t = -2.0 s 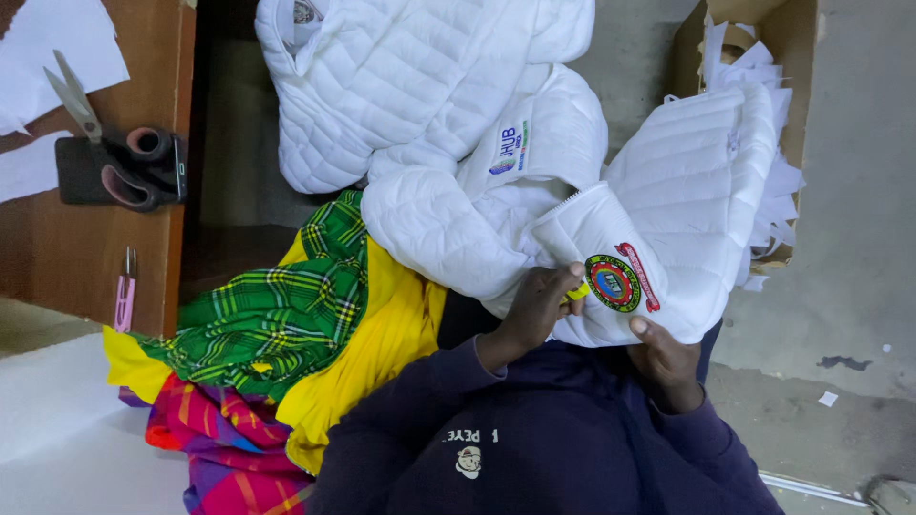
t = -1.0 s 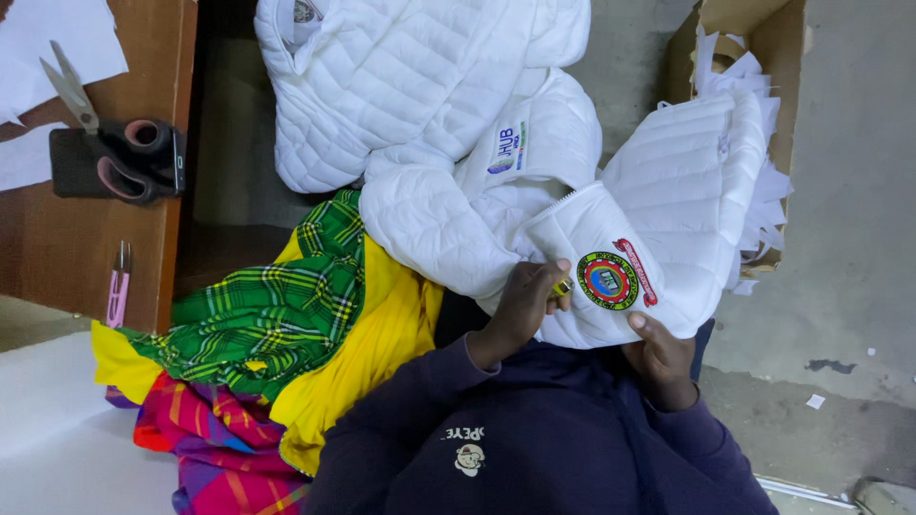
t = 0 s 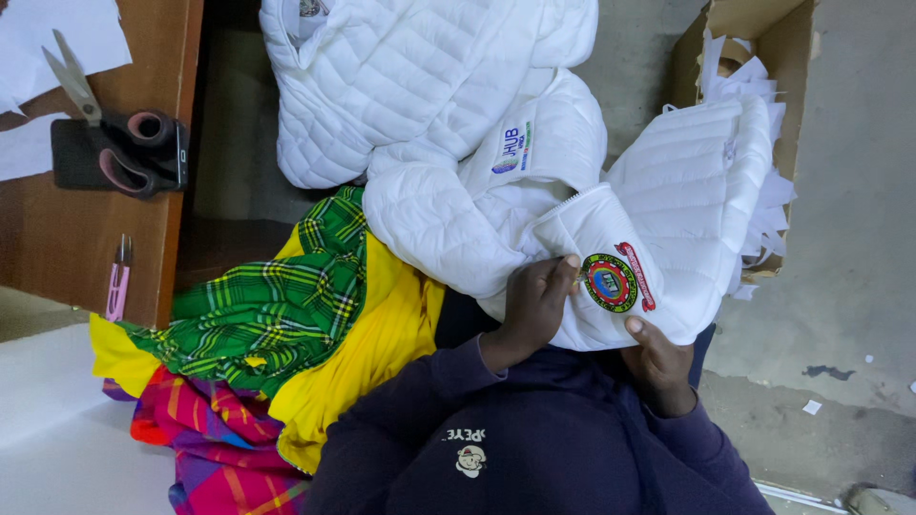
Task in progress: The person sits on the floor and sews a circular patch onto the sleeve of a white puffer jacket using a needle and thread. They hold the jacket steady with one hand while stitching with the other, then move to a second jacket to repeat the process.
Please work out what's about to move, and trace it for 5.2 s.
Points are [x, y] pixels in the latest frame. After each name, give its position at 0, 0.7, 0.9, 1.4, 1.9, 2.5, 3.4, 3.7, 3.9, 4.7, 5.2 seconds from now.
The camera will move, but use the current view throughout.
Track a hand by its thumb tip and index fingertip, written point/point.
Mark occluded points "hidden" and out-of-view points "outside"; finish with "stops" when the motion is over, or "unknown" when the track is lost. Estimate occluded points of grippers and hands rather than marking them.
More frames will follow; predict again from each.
yellow lighter: [577, 280] hidden hidden hidden hidden [401, 205] [97, 247] [106, 236] [103, 231] [110, 218] [110, 218]
pink thread snips: [119, 280] [119, 280] [119, 280] [119, 280] [119, 280] [119, 280] [119, 280] [119, 280] [119, 280] [148, 284] [403, 288]
white puffer jacket with logos: [571, 225] [573, 224] [573, 224] [571, 225] [572, 224] [560, 218] [553, 213] [549, 213] [555, 216] [557, 215] [565, 213]
left hand: [574, 261]/[575, 303] [591, 257]/[577, 298] [596, 272]/[575, 308] [594, 281]/[573, 313] [592, 278]/[574, 309] [425, 220]/[432, 196] [119, 262]/[79, 251] [121, 231]/[87, 244] [121, 248]/[61, 252] [174, 275]/[115, 258] [416, 291]/[436, 276]
right hand: [627, 329]/[658, 272] [630, 326]/[659, 270] [634, 325]/[664, 268] [636, 322]/[663, 266] [652, 316]/[668, 257] [627, 329]/[642, 266] [611, 314]/[618, 262] [604, 315]/[612, 259] [605, 317]/[609, 262] [606, 319]/[609, 263] [601, 308]/[620, 282]

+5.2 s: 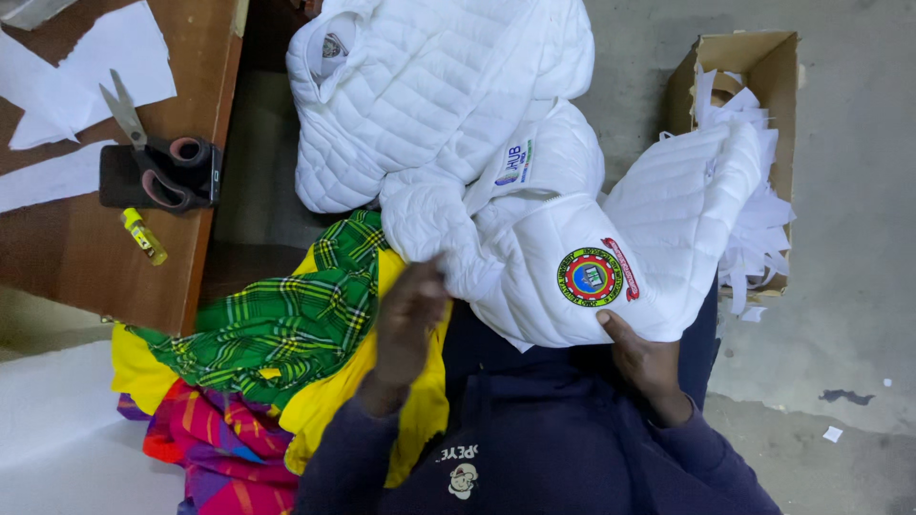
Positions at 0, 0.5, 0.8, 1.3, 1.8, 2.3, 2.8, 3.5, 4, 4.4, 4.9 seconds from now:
pink thread snips: [415, 291] [580, 296] [583, 293] [582, 291] [574, 289] [574, 288] [544, 277] [505, 263] [534, 283] [522, 291] [504, 303]
white puffer jacket with logos: [561, 229] [569, 227] [567, 223] [565, 222] [563, 221] [561, 221] [567, 226] [580, 203] [556, 207] [566, 233] [569, 225]
large white embroidery backing piece: hidden hidden hidden hidden hidden hidden hidden [606, 276] [580, 274] [583, 310] [557, 276]
left hand: [420, 299]/[439, 285] [587, 323]/[585, 288] [588, 322]/[586, 288] [587, 320]/[582, 285] [581, 316]/[584, 290] [578, 314]/[578, 292] [545, 276]/[530, 278] [531, 275]/[544, 266] [569, 284]/[552, 296] [559, 349]/[534, 365] [543, 311]/[528, 316]
right hand: [598, 319]/[616, 294] [607, 328]/[626, 305] [605, 328]/[627, 303] [609, 329]/[630, 300] [603, 321]/[627, 284] [601, 325]/[622, 289] [609, 313]/[612, 275] [640, 247]/[596, 223] [607, 353]/[604, 336] [621, 326]/[598, 321] [578, 315]/[583, 288]

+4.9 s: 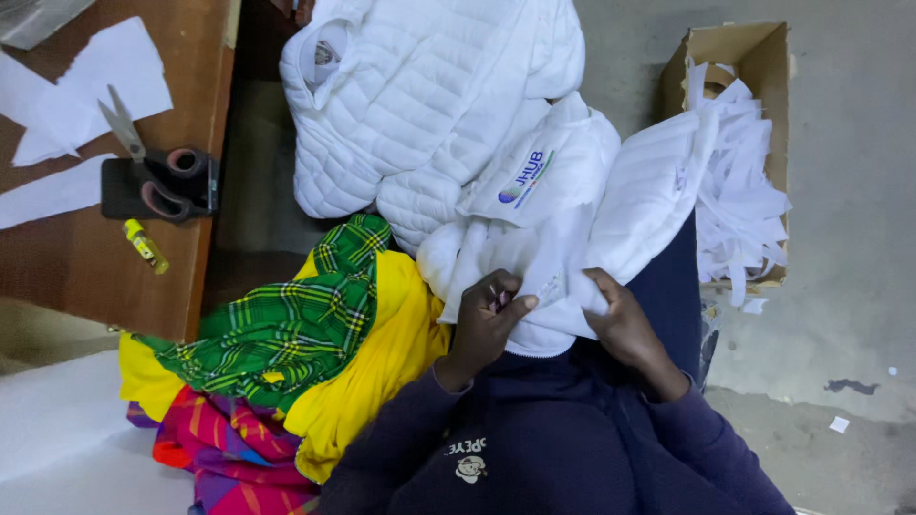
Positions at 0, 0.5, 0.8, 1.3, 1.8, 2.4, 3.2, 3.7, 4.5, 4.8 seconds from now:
pink thread snips: [497, 299] [514, 282] [513, 267] hidden hidden hidden hidden [513, 193] [514, 222] [485, 235]
white puffer jacket with logos: [561, 222] [558, 199] [565, 197] [565, 197] [573, 192] [570, 186] [595, 170] [579, 184] [571, 175] [575, 162]
large white embroidery backing piece: [551, 272] [568, 293] [556, 291] [577, 350] [589, 242] [606, 253] [732, 220] hidden hidden hidden
left hand: [537, 307]/[523, 312] [548, 288]/[543, 291] [538, 277]/[531, 282] [570, 349]/[556, 345] [592, 275]/[568, 261] [566, 249]/[552, 239] [610, 254]/[606, 238] [540, 213]/[535, 202] [549, 220]/[546, 225] [522, 241]/[518, 250]
right hand: [574, 311]/[579, 284] [580, 290]/[596, 266] [535, 282]/[548, 246] [561, 256]/[576, 234] [600, 263]/[600, 248] [622, 273]/[625, 264] [714, 211]/[713, 214] [664, 171]/[663, 164] [592, 180]/[578, 189] [631, 163]/[614, 178]

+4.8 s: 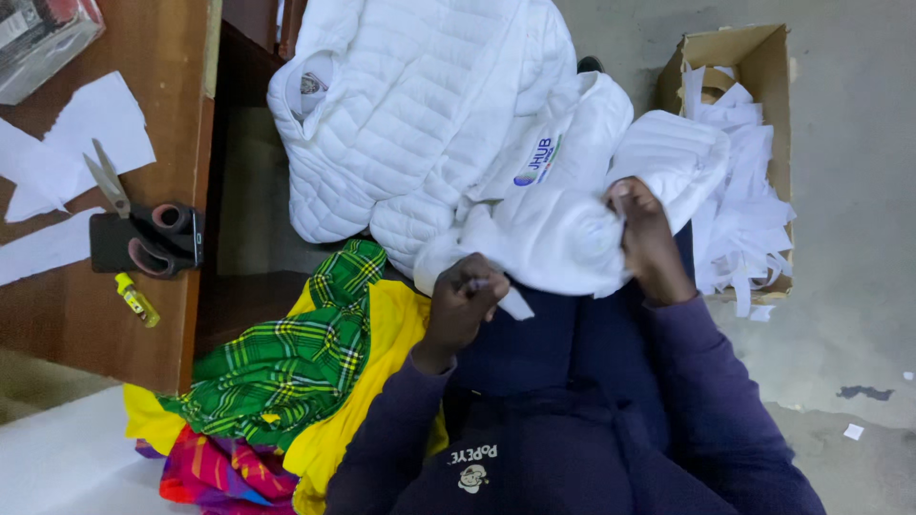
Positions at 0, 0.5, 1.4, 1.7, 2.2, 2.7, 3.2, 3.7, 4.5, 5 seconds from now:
pink thread snips: [474, 285] [555, 246] [517, 315] [505, 285] [504, 294] [502, 305] [567, 278] [583, 278] [438, 353] [303, 423]
white puffer jacket with logos: [565, 200] [564, 198] [564, 209] [563, 199] [565, 201] [569, 199] [558, 193] [561, 186] [563, 205] [514, 233]
left hand: [511, 292]/[508, 298] [569, 253]/[564, 248] [537, 332]/[535, 314] [528, 288]/[532, 292] [541, 303]/[541, 296] [538, 297]/[537, 303] [582, 286]/[588, 250] [601, 285]/[600, 245] [501, 304]/[513, 283] [335, 456]/[341, 425]
right hand: [624, 195]/[608, 209] [597, 213]/[580, 225] [573, 293]/[578, 295] [562, 294]/[571, 290] [549, 299]/[556, 308] [652, 238]/[646, 249] [603, 247]/[593, 265] [631, 232]/[617, 249] [739, 203]/[774, 193] [523, 326]/[512, 262]

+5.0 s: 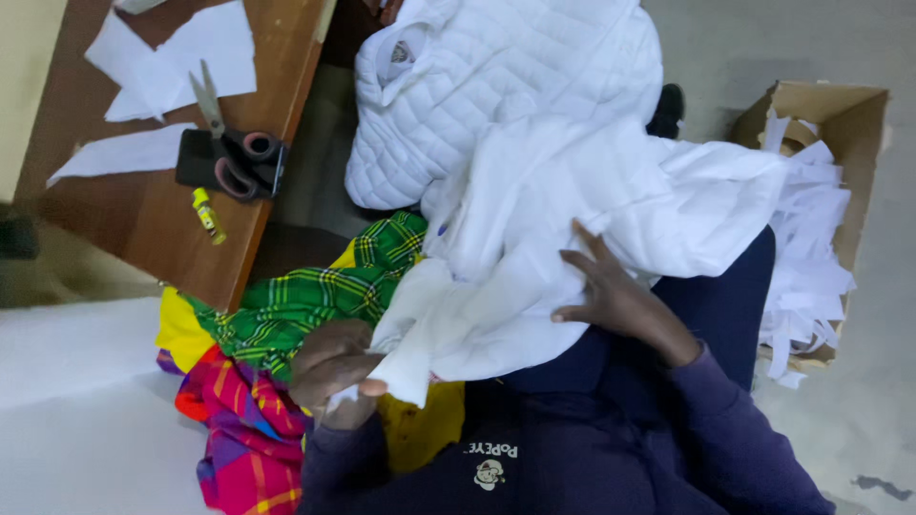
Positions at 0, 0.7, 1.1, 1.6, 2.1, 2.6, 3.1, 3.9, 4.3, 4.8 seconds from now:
pink thread snips: [366, 355] hidden hidden hidden hidden [559, 182] hidden hidden hidden hidden
white puffer jacket with logos: [565, 236] [608, 245] [591, 230] [300, 372] [281, 389] [259, 356] stops
white puffer jacket: [494, 79] [494, 79] [494, 79] [494, 79] [494, 79] [494, 79] [494, 79] [501, 74] [660, 177] [667, 257]
small white backing scrap: [401, 369] [530, 327] [497, 312] outside [333, 359] [570, 204] [701, 235] hidden hidden hidden
left hand: [393, 391]/[397, 367] [551, 338]/[542, 345] [525, 330]/[511, 322] [232, 395]/[214, 390] outside [594, 205]/[595, 209] [738, 234]/[713, 206] [468, 132]/[468, 131] [723, 363]/[706, 337] [551, 153]/[562, 154]
right hand: [566, 324]/[569, 259] [750, 377]/[747, 370] [639, 314]/[668, 229] [386, 486]/[345, 482] [370, 463]/[362, 436] [502, 363]/[500, 370] [685, 253]/[687, 249] [804, 247]/[787, 245] [776, 279]/[779, 256] [662, 347]/[659, 306]

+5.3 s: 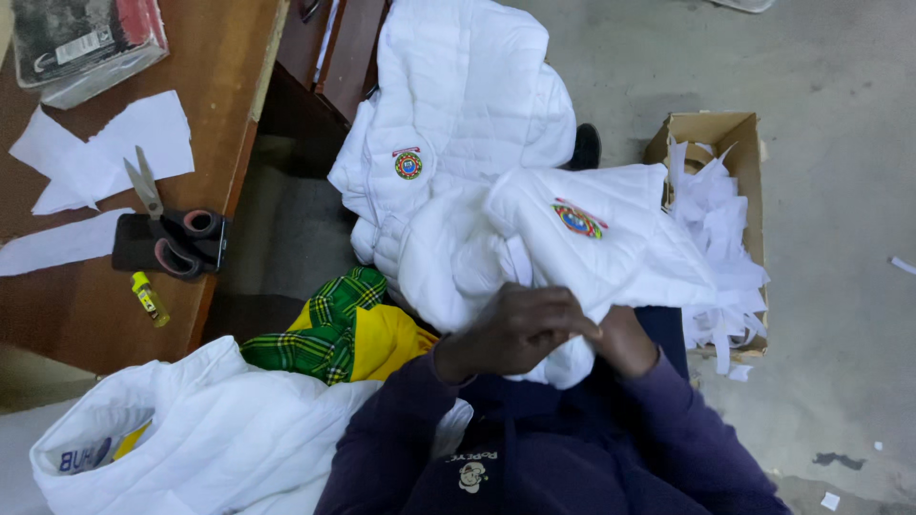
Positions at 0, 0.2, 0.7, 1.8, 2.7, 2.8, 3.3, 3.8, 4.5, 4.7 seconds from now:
white puffer jacket: [551, 265] [578, 282] [602, 305] [611, 303] [611, 297] stops
left hand: [587, 330]/[606, 338] [583, 377]/[599, 384] [611, 463]/[621, 475] [586, 371]/[589, 335] [586, 361]/[590, 330] [587, 362]/[594, 334] [589, 362]/[597, 331] [577, 357]/[590, 327] [578, 352]/[586, 321] [584, 357]/[592, 328]
right hand: [569, 310]/[574, 307] [622, 365]/[638, 392] [641, 340]/[610, 313] [648, 367]/[628, 325] [642, 370]/[632, 331] [643, 369]/[633, 330] [646, 361]/[626, 328] [643, 364]/[628, 330] [634, 365]/[623, 328] [644, 360]/[617, 329]

